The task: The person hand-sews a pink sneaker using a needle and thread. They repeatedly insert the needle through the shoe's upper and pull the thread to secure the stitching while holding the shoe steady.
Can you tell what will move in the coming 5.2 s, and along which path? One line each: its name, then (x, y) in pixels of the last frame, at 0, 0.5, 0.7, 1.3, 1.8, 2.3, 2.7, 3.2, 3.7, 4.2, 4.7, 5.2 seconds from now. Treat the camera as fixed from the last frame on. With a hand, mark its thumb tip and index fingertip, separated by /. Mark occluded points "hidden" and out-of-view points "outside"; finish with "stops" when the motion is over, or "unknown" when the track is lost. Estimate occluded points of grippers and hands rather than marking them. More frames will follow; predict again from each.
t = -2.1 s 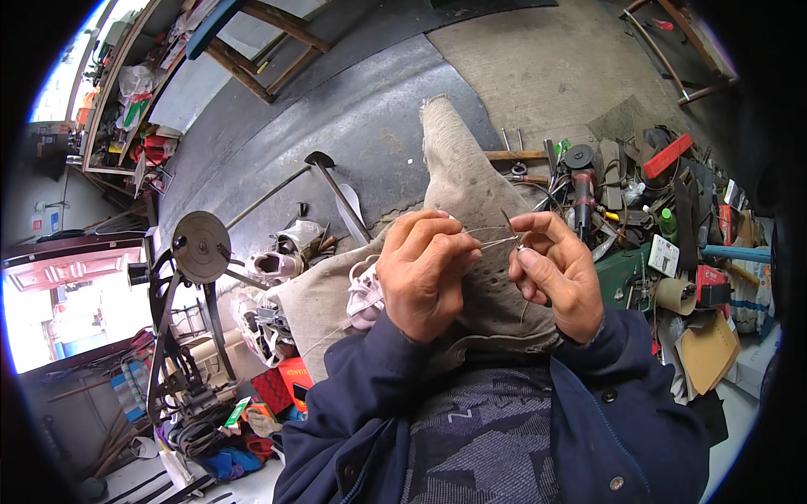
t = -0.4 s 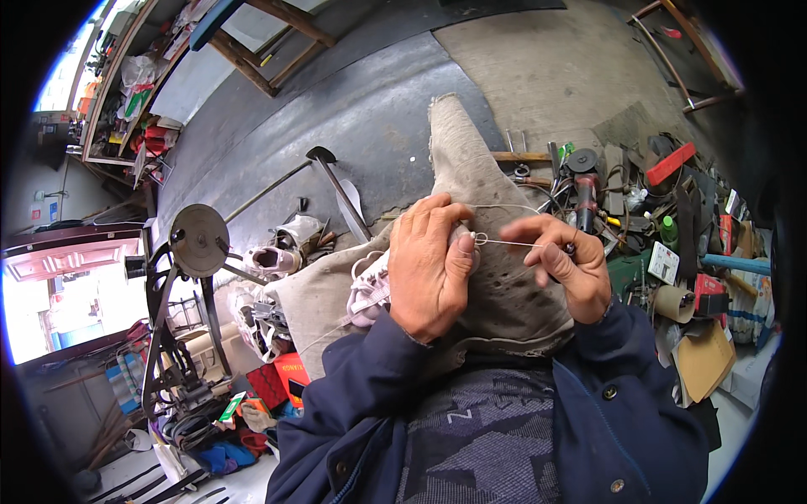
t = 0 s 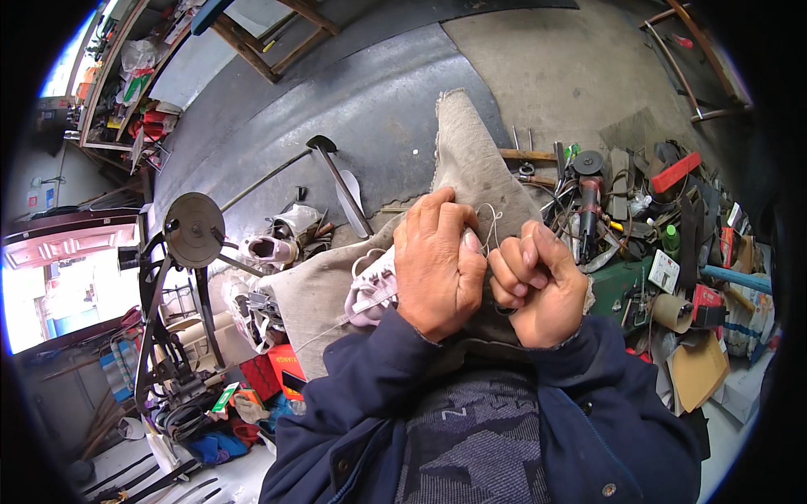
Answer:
pink sneaker: (378, 285) (440, 253) (411, 273) (408, 275) (409, 275) (413, 287) (395, 295) (424, 288) (452, 235) (345, 357) (394, 283) (380, 296)
sewing awl needle: (557, 255) (531, 250) (530, 250) (511, 242) (510, 249) (516, 268) (498, 289) (537, 270) hidden hidden hidden hidden
white sewing thread: (490, 223) (489, 239) (481, 229) (485, 243) (483, 250) (492, 269) (315, 328) (329, 317) (319, 319) (328, 322) stops
left hand: (471, 244)/(469, 219) (429, 264)/(423, 224) (342, 311)/(324, 281) (274, 328)/(292, 336) (318, 351)/(321, 347) (272, 343)/(295, 359) (288, 334)/(301, 354) (304, 340)/(321, 344) (301, 357)/(285, 351) (391, 377)/(359, 380) (446, 317)/(430, 301) (466, 328)/(454, 320)
right hand: (545, 223)/(538, 267) (514, 245)/(511, 254) (490, 260)/(496, 230) (459, 267)/(501, 253) (459, 267)/(499, 261) (463, 283)/(509, 278) (445, 299)/(490, 295) (494, 269)/(530, 270) (537, 205)/(545, 224) (543, 176)/(542, 153) (530, 127)/(524, 111) (562, 117)/(548, 121)

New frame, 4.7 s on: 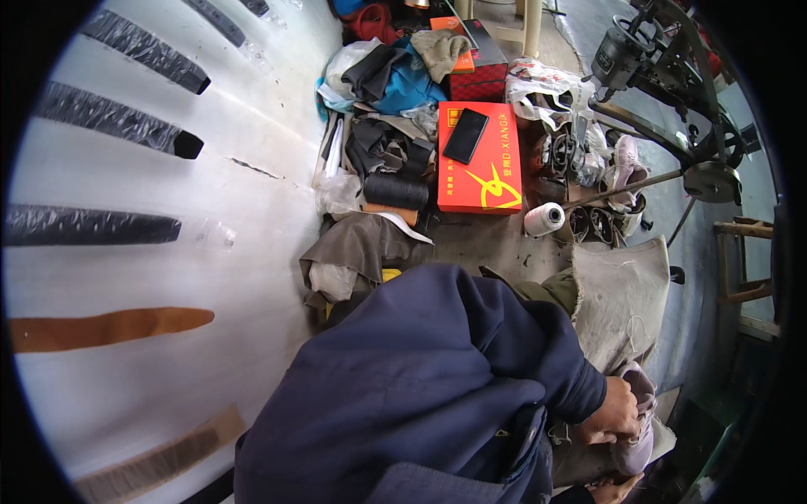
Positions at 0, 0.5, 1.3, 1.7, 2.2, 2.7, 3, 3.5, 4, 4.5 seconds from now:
pink sneaker: (637, 418) (637, 409) (627, 402) (637, 401) (628, 440) (632, 444) stops
sewing awl needle: hidden hidden hidden (613, 479) (584, 484) (607, 468) (610, 465) stops
white sewing thread: (625, 334) (625, 334) (625, 334) (640, 341) (589, 453) (617, 475) stops
left hand: (602, 443)/(616, 436) (602, 468)/(614, 467) (602, 467)/(640, 467) (605, 453)/(649, 451) (608, 448)/(648, 446) (615, 459)/(647, 441) stops
right hand: (631, 471)/(636, 466) (619, 479)/(618, 467) (599, 483)/(592, 480) (610, 475)/(624, 471) (579, 485)/(590, 482) (595, 472)/(618, 467) stops

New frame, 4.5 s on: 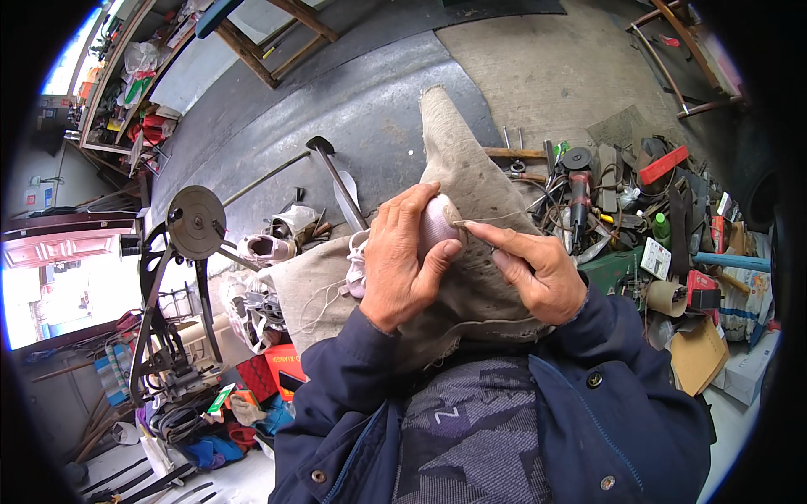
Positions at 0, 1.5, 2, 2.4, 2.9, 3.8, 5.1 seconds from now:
pink sneaker: (434, 231) (380, 263) (379, 262) (377, 260) (378, 265) (377, 256) (379, 257)
sewing awl needle: (477, 237) (488, 242) (485, 239) (482, 236) (496, 241) (486, 239) (487, 242)
left hand: (461, 243)/(432, 187) (470, 252)/(477, 198) (472, 247)/(473, 198) (465, 250)/(481, 201) (485, 254)/(497, 208) (476, 256)/(482, 209) (475, 253)/(479, 223)
right hand: (502, 257)/(476, 225) (518, 251)/(486, 240) (517, 251)/(483, 233) (519, 240)/(489, 235) (533, 246)/(502, 238) (528, 236)/(493, 232) (503, 245)/(489, 244)

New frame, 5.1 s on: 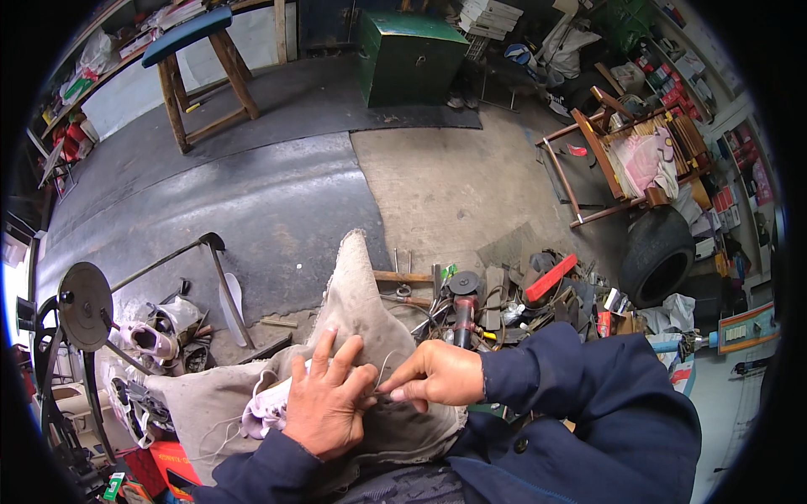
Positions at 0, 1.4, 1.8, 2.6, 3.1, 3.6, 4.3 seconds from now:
pink sneaker: (275, 403) (319, 404) (311, 396) (319, 395) (321, 393) (326, 387) (324, 395)
sewing awl needle: (380, 394) (388, 387) (391, 379) (390, 377) (406, 363) (412, 355) (403, 362)
white sewing thread: (227, 437) (227, 437) (208, 441) (230, 438) (244, 436) (260, 434) hidden
left hand: (367, 402)/(372, 377) (296, 422)/(282, 389) (283, 438)/(267, 437) (289, 430)/(294, 413) (246, 437)/(237, 432) (239, 450)/(233, 447) (272, 443)/(269, 428)
right hand: (396, 399)/(381, 395) (410, 392)/(390, 386) (414, 382)/(393, 377) (410, 380)/(393, 373) (422, 367)/(410, 362) (426, 359)/(412, 356) (419, 367)/(408, 362)

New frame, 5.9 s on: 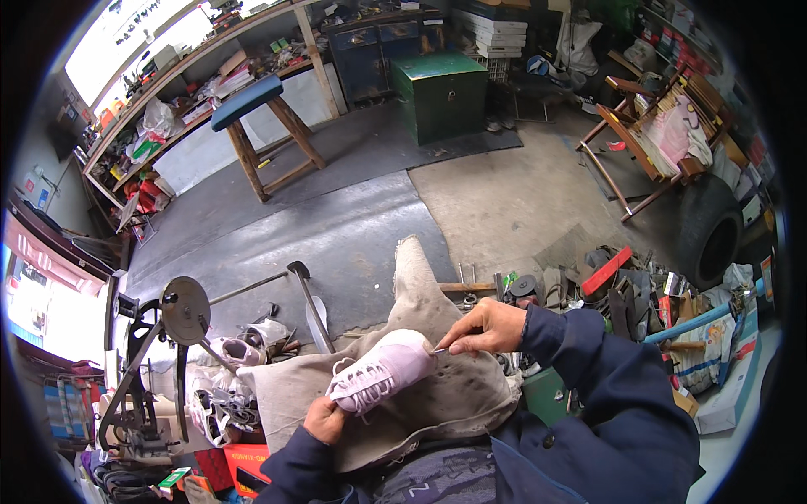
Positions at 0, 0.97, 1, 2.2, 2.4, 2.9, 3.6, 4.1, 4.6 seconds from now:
pink sneaker: (382, 369) (400, 359) (399, 360) (389, 363) (391, 358) (383, 361) (382, 362) (371, 369) (373, 368)
sewing awl needle: (439, 349) (462, 343) (460, 344) (451, 332) (452, 320) (500, 322) (462, 323) (441, 325) (454, 328)
white sewing thread: hidden hidden hidden (302, 424) (304, 422) (455, 328) (433, 334) stops
left hand: (354, 402)/(365, 387) (408, 380)/(421, 355) (411, 380)/(422, 356) (360, 337)/(411, 339) (361, 333)/(406, 337) (347, 338)/(392, 342) (332, 342)/(386, 342) (314, 411)/(316, 410) (232, 436)/(215, 421)
right hand: (452, 352)/(442, 347) (475, 349)/(468, 341) (475, 348)/(468, 341) (451, 350)/(450, 330) (443, 344)/(454, 320) (486, 335)/(494, 325) (431, 351)/(460, 338) (406, 348)/(438, 332) (426, 340)/(439, 330)

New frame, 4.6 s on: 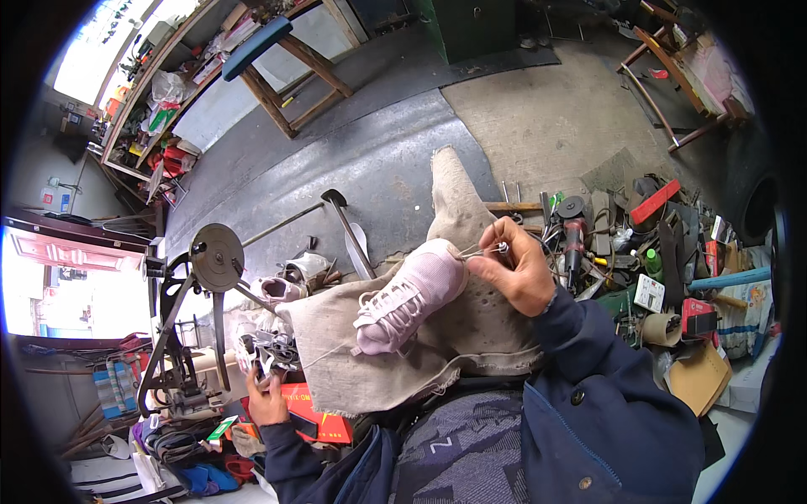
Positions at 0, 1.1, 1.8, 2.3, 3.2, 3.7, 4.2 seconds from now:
pink sneaker: (410, 295) (382, 298) (381, 308) (376, 307) (379, 308) stops
sewing awl needle: (499, 248) (468, 283) (508, 261) (506, 249) (508, 279) (485, 269) (529, 233)
white sewing thread: (473, 253) (487, 257) (493, 262) (487, 254) (480, 247) (464, 244) (477, 247)
left hand: (271, 380)/(254, 366) (453, 265)/(446, 250) (469, 269)/(474, 253) (460, 261)/(465, 252) (445, 249)/(446, 246) stops
right hand: (468, 261)/(483, 250) (472, 298)/(490, 315) (508, 275)/(504, 238) (507, 262)/(502, 232) (510, 284)/(503, 275) (489, 277)/(484, 271) (508, 237)/(497, 223)

